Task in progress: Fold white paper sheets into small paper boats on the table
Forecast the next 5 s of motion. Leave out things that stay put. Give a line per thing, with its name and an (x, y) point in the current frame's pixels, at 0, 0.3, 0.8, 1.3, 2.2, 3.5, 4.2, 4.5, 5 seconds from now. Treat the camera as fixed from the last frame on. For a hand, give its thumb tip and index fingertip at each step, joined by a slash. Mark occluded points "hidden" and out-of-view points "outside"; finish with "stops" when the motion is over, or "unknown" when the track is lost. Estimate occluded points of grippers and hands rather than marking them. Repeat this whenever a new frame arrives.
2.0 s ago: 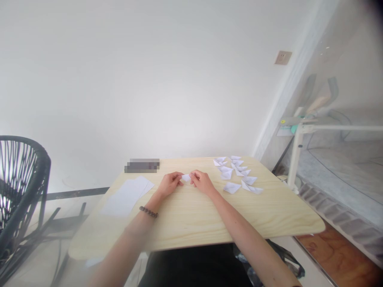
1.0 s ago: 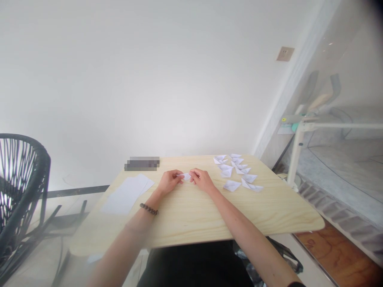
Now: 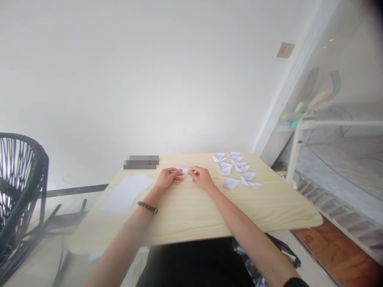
left hand: (182, 170)/(182, 172) (180, 169)/(181, 170) (184, 173)/(186, 171) (186, 176)/(187, 173) (183, 174)/(178, 179) (183, 174)/(179, 181) (182, 175)/(179, 181) (182, 174)/(181, 179) (182, 174)/(183, 177)

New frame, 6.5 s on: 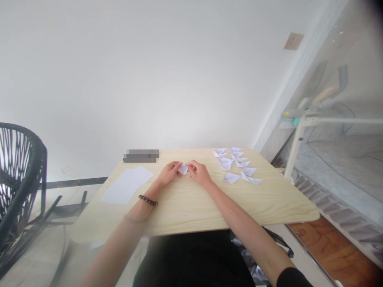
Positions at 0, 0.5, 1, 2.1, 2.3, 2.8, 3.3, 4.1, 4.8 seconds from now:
left hand: (182, 164)/(184, 167) (184, 167)/(184, 164) (184, 169)/(184, 165) stops

